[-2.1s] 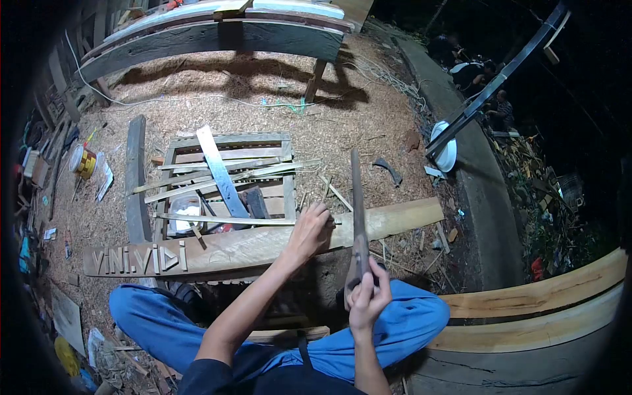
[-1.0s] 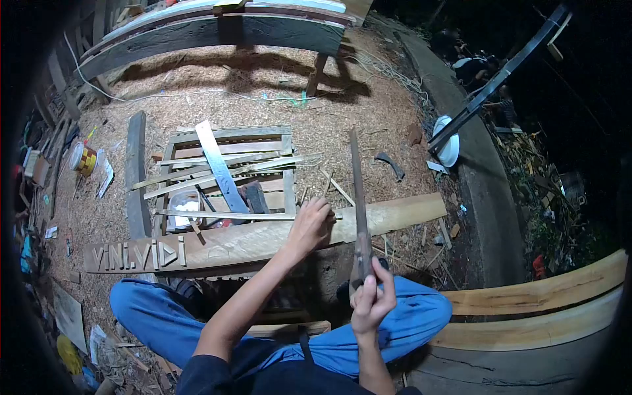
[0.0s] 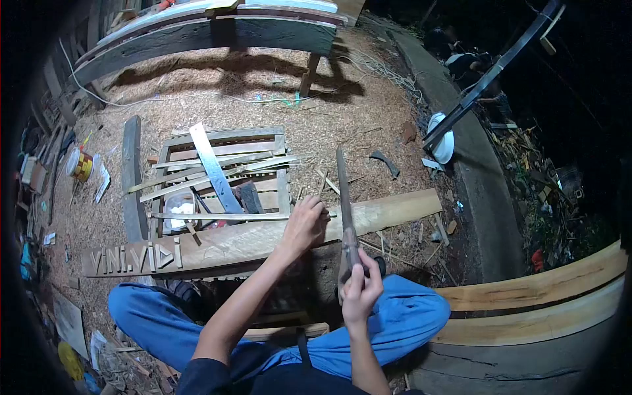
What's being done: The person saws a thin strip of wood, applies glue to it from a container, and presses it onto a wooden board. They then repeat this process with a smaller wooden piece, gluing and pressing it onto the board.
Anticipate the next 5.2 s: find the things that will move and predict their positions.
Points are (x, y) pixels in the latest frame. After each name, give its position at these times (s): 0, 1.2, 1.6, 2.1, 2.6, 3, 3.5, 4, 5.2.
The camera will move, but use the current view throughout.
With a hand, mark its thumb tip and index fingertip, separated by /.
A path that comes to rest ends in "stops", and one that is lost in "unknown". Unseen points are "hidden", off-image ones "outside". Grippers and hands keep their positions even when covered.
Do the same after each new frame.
hand saw with brown handle: (348, 219) (350, 218) (350, 206) (304, 187) (240, 191) (234, 192) stops
long thin wood strip: (241, 216) (241, 217) (240, 216) (177, 209) (125, 243) (130, 251) (140, 250) (140, 252) (146, 263)
left hand: (324, 219)/(323, 210) (321, 215)/(317, 208) (318, 218)/(320, 210) (250, 214)/(256, 205) (189, 248)/(188, 234) (194, 260)/(195, 238) (204, 261)/(207, 244) (198, 263)/(201, 249) (203, 263)/(203, 252)
right hand: (357, 262)/(357, 250) (356, 262)/(357, 249) (356, 259)/(359, 243) (312, 232)/(317, 213) (250, 232)/(250, 213) (213, 249)/(216, 244) (223, 254)/(219, 256) (216, 252)/(214, 264) (225, 243)/(229, 250)

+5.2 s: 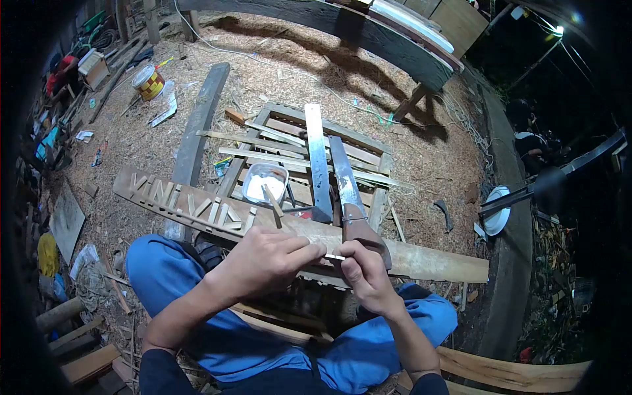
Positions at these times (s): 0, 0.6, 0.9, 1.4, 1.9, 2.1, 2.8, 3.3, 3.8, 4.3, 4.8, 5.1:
hand saw with brown handle: (350, 197) (350, 197) (350, 197) (350, 197) (350, 197) (350, 197) (350, 197) (350, 197) (350, 197) (350, 197) (431, 227) (447, 267)
long thin wood strip: (225, 232) (228, 241) (228, 240) (232, 244) (238, 250) (238, 250) (235, 240) (221, 241) (211, 249) (222, 233) (277, 216) (348, 220)
left hand: (303, 260)/(313, 250) (308, 268)/(322, 255) (310, 268)/(323, 254) (310, 265)/(321, 251) (321, 273)/(330, 250) (319, 273)/(329, 250) (321, 275)/(323, 257) (305, 262)/(312, 250) (303, 259)/(311, 245) (314, 252)/(315, 236) (373, 249)/(385, 238) (412, 261)/(413, 255)
right hand: (345, 251)/(334, 256) (347, 266)/(328, 267) (347, 263)/(322, 276) (346, 255)/(322, 273) (352, 257)/(334, 278) (353, 259)/(324, 276) (344, 274)/(333, 281) (326, 263)/(333, 262) (325, 256)/(331, 249) (341, 253)/(358, 226) (419, 284)/(435, 272) (421, 312)/(435, 302)

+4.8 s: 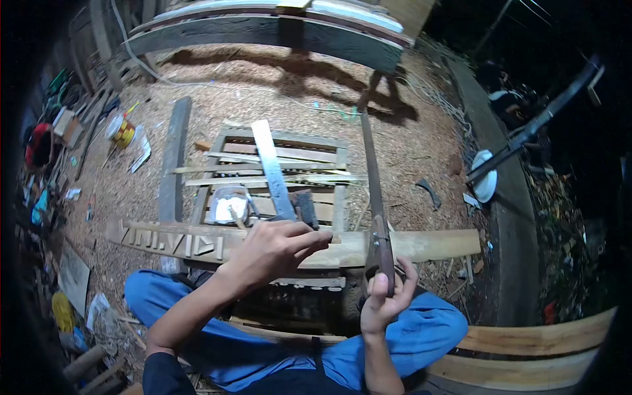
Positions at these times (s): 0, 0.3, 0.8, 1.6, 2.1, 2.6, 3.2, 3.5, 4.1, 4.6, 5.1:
hand saw with brown handle: (378, 212) (417, 248) (401, 246) (398, 249) stops
long thin wood strip: (222, 232) (304, 222) (310, 207) (302, 216) stops
left hand: (318, 246)/(327, 232) (381, 248)/(381, 243) (373, 247)/(379, 240) (382, 241)/(377, 237) (381, 245)/(376, 239) (381, 244)/(375, 238) (383, 244)/(376, 239) (381, 244)/(375, 238) (377, 250)/(379, 242) stops
right hand: (381, 271)/(399, 256) (397, 299)/(413, 285) (385, 295)/(396, 281) (394, 294)/(400, 281) (382, 293)/(389, 282) (381, 292)/(391, 280) (374, 296)/(382, 286) (375, 300)/(383, 290) (376, 293)/(385, 282) stops

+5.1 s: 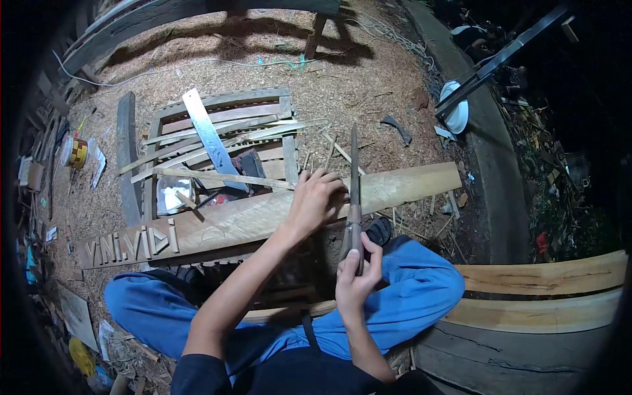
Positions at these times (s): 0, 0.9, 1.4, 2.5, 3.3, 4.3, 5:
hand saw with brown handle: (354, 199) (360, 208) (357, 200) (355, 209) (356, 215) (355, 220) (356, 223)
right hand: (352, 250)/(356, 237) (360, 256)/(368, 243) (354, 248)/(358, 235) (355, 253)/(359, 241) (351, 253)/(358, 240) (350, 269)/(356, 256) (355, 272)/(361, 260)

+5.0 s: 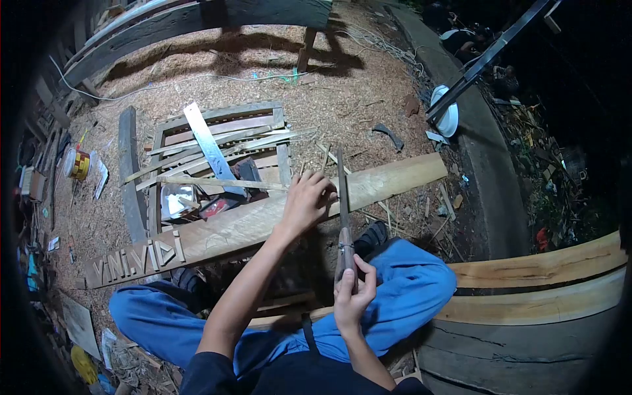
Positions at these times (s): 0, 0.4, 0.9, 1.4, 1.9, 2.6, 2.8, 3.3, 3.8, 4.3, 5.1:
hand saw with brown handle: (345, 219) (346, 221) (359, 192) (265, 163) (239, 148) stops
long thin wood strip: (247, 184) (246, 184) (250, 181) (143, 191) (128, 215) (148, 237) (142, 234) (140, 249) (135, 244) (137, 248) (138, 250)
left hand: (334, 195)/(329, 188) (332, 198)/(329, 188) (326, 188)/(332, 175) (224, 182)/(225, 166) (198, 231)/(201, 216) (201, 242)/(207, 216) (202, 242)/(209, 217) (197, 240)/(196, 221) (193, 248)/(197, 227) stops
right hand: (348, 267)/(353, 256) (350, 269)/(355, 257) (362, 248)/(367, 235) (274, 204)/(276, 185) (248, 191)/(239, 167) (223, 228)/(224, 228) (222, 229)/(223, 227) (223, 229)/(221, 222) (219, 242)/(218, 236) (214, 234)/(217, 243) (218, 230)/(222, 250)

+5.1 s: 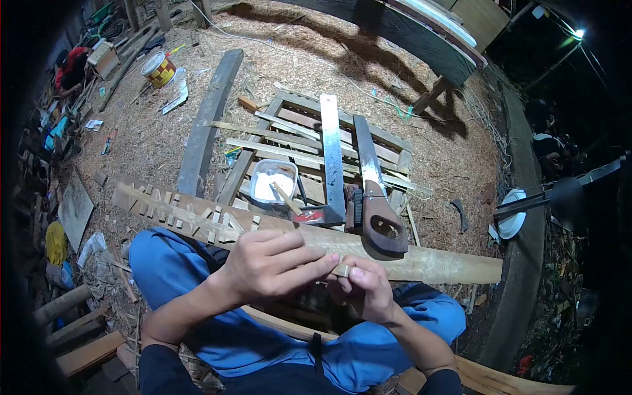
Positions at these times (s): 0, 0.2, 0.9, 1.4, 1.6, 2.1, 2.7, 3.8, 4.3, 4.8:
long thin wood strip: (225, 233) (216, 239) (216, 224) (208, 244) (208, 236) (221, 217) (206, 218) (302, 174) (343, 161) (349, 165)
small wood piece: hidden hidden hidden hidden hidden hidden hidden (360, 230) (359, 227) (346, 230)
left hand: (310, 268)/(335, 252) (302, 262)/(322, 247) (311, 248)/(315, 231) (312, 253)/(308, 241) (310, 248)/(305, 236) (306, 274)/(318, 256) (293, 260)/(310, 242) (320, 255)/(337, 247) (334, 264)/(345, 256) (334, 247)/(335, 220)
right hand: (348, 268)/(331, 283) (347, 259)/(336, 272) (337, 251)/(345, 248) (335, 247)/(344, 245) (335, 250)/(341, 246) (331, 280)/(319, 277) (326, 269)/(323, 258) (355, 232)/(360, 227) (365, 228)/(371, 226) (347, 236)/(349, 231)

